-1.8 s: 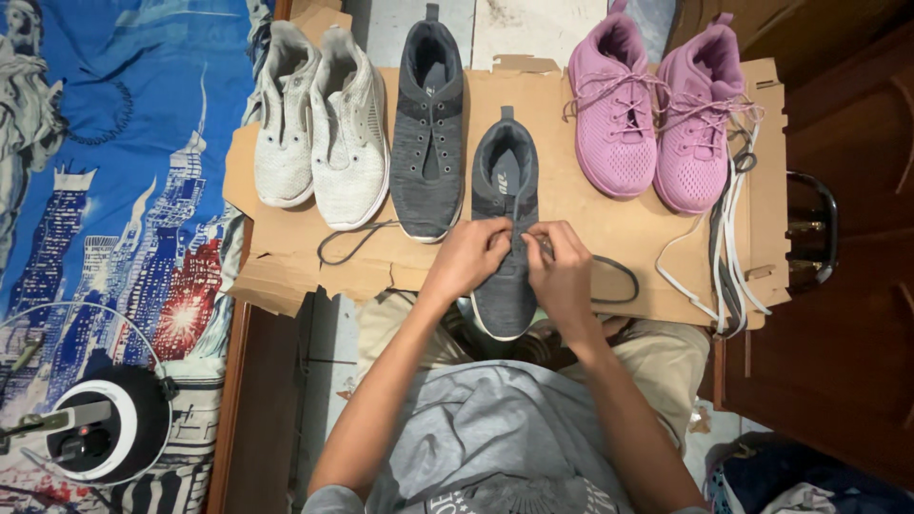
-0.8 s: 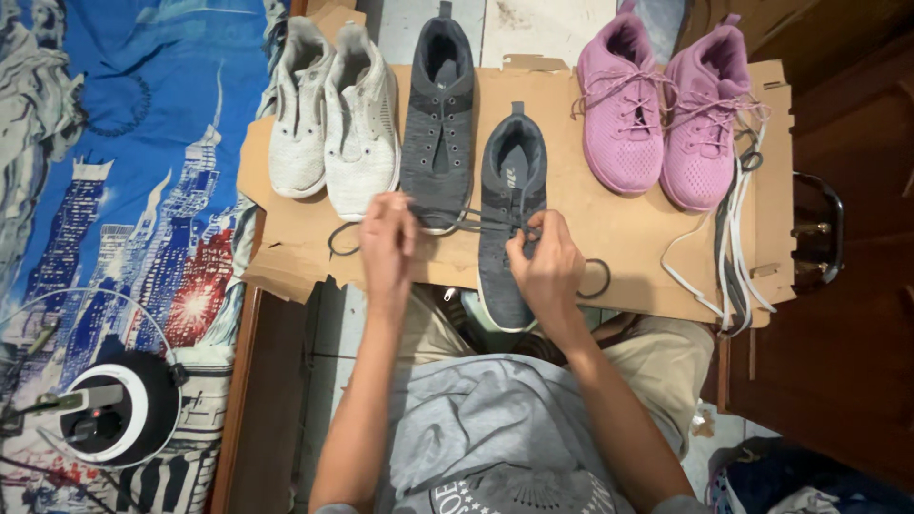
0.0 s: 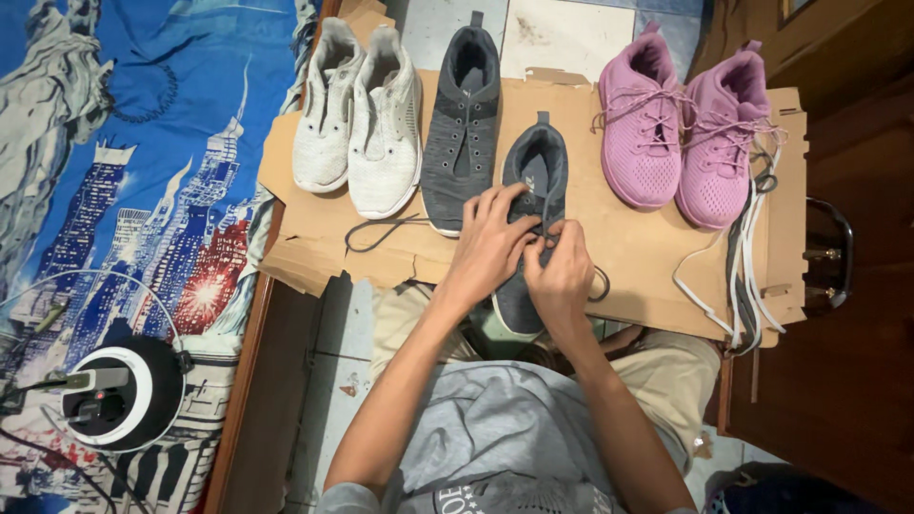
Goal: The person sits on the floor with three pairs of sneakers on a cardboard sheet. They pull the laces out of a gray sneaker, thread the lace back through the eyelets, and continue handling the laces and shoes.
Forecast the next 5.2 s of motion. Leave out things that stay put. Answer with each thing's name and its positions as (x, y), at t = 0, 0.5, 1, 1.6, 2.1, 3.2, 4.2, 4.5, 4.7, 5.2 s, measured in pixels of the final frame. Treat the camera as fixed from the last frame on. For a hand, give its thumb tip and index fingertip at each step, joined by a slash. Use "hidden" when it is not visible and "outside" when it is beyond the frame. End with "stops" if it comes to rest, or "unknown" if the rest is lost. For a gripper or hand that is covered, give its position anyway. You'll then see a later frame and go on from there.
dark gray shoelace: (526, 240) (514, 227) (494, 225) (501, 228) (488, 231) (488, 229) (524, 272) (520, 281) (521, 278) (529, 277)
left hand: (528, 242)/(534, 220) (492, 213)/(491, 213) (473, 215)/(475, 179) (510, 216)/(511, 213) (473, 220)/(475, 220) (479, 216)/(486, 216) (443, 274)/(440, 275) (507, 295)/(503, 290) (554, 333)/(556, 318) (585, 369)/(576, 353)
right hand: (537, 238)/(551, 232) (542, 241)/(555, 234) (543, 242)/(555, 235) (545, 239)/(558, 234) (549, 241)/(558, 241) (532, 254)/(553, 228) (631, 272)/(625, 297) (559, 318)/(548, 308) (555, 311)/(540, 301) (570, 290)/(556, 293)

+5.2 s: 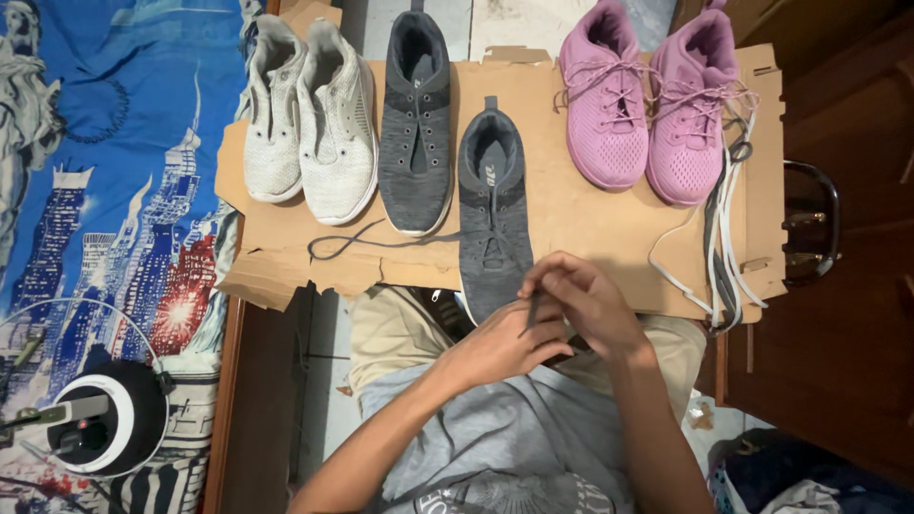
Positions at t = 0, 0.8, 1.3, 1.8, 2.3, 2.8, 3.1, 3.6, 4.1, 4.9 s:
dark gray shoelace: (507, 268) (506, 262) (505, 243) (497, 230) (504, 224) (495, 225) (491, 222) (493, 217) (499, 218) (490, 223)
left hand: (569, 357)/(559, 341) (555, 350)/(550, 340) (475, 211)/(498, 187) (475, 206)/(473, 201) (491, 201)/(492, 182) (474, 208)/(482, 198) (476, 206)/(484, 196) (481, 202)/(488, 188) (494, 215)/(486, 218) (474, 219)/(471, 196)
right hand: (549, 278)/(535, 282) (541, 288)/(533, 280) (551, 249)/(546, 239) (514, 226)/(513, 218) (513, 224)/(510, 216) (508, 225)/(505, 212) (500, 227)/(497, 215) (502, 225)/(500, 211) (507, 211)/(503, 203) (508, 211)/(505, 203)

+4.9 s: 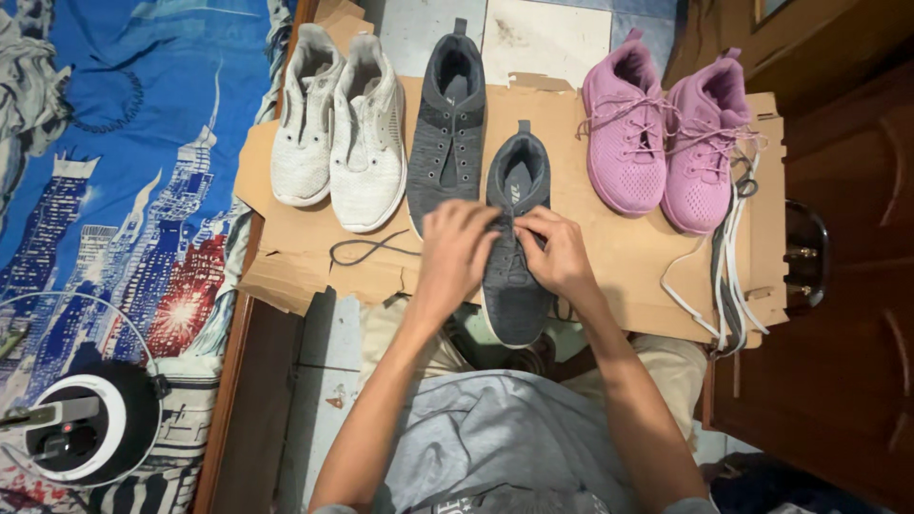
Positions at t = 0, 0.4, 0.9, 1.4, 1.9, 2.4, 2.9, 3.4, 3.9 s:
dark gray shoelace: (503, 240) (466, 249) (490, 243) (421, 248) (432, 236) (433, 241) (428, 250) (461, 281) (532, 253)
left hand: (490, 236)/(490, 212) (398, 221)/(403, 222) (496, 233)/(494, 220) (350, 221)/(346, 217) (496, 234)/(492, 230) (457, 235)/(453, 236) (408, 230)/(403, 232) (410, 239)/(405, 236) (519, 283)/(524, 254)
right hand: (519, 230)/(517, 222) (518, 231)/(515, 223) (521, 230)/(518, 220) (519, 234)/(517, 226) (520, 269)/(530, 228) (512, 272)/(525, 237) (484, 284)/(470, 245) (524, 319)/(526, 309) (677, 257)/(656, 259)

